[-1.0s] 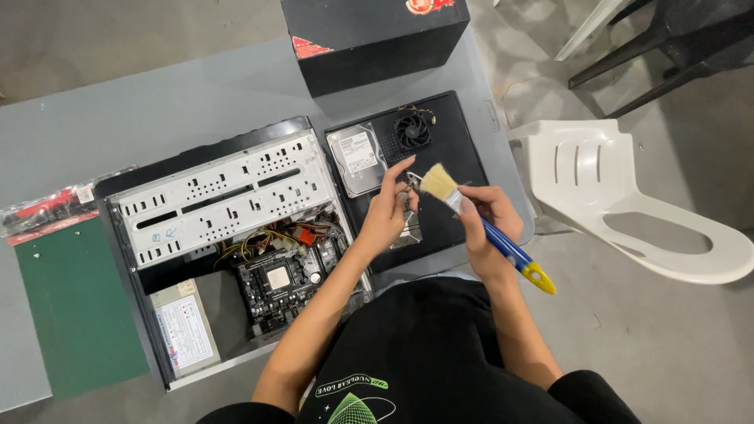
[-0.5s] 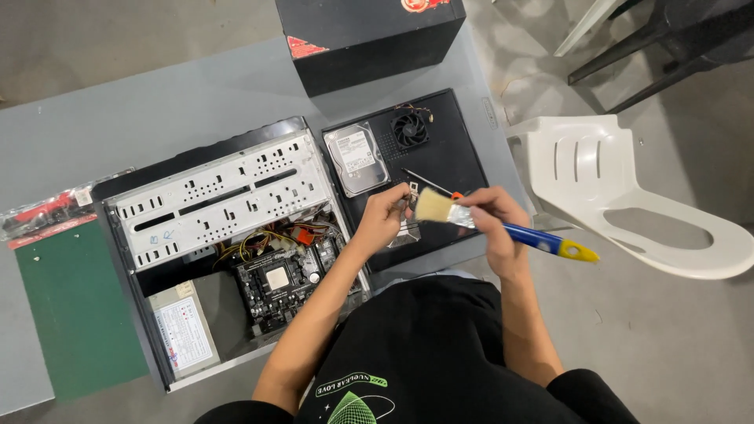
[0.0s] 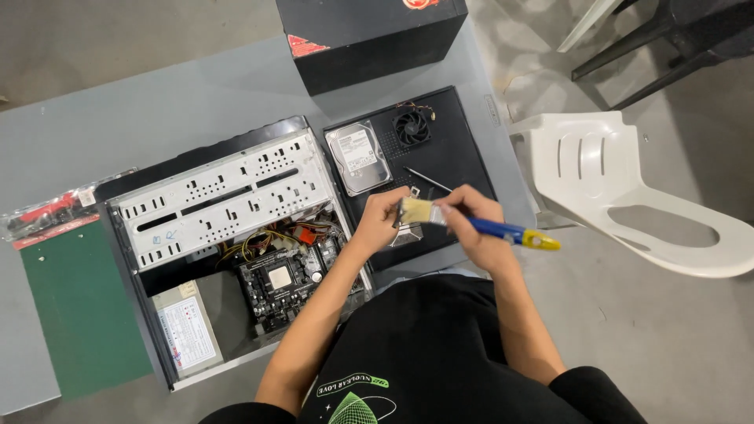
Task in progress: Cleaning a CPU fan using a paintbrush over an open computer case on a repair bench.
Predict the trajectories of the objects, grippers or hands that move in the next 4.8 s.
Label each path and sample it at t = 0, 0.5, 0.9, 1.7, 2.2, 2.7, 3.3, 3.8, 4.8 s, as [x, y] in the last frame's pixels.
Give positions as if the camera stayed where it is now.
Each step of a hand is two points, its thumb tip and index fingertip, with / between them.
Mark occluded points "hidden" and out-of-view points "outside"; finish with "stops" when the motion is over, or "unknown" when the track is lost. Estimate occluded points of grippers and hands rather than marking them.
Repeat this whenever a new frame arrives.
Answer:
paintbrush with blue and yellow handle: [477, 224] [490, 210] [493, 205] [453, 235] [451, 241] [443, 269] [450, 241] [440, 249] [481, 234]
metal heatsink retention clip: [408, 200] [413, 203] [416, 202] [396, 181] [393, 187] [388, 202] [406, 191] [411, 189] [406, 185]
left hand: [398, 206]/[412, 212] [396, 211]/[407, 219] [409, 205]/[418, 212] [393, 172]/[406, 178] [384, 174]/[407, 178] [375, 181]/[383, 190] [401, 178]/[426, 185] [403, 183]/[432, 183] [403, 179]/[415, 195]
right hand: [443, 206]/[438, 206] [470, 185]/[463, 191] [475, 181]/[471, 180] [423, 210]/[418, 209] [425, 229]/[421, 227] [419, 255]/[416, 247] [430, 225]/[430, 211] [420, 229]/[421, 220] [463, 209]/[472, 197]

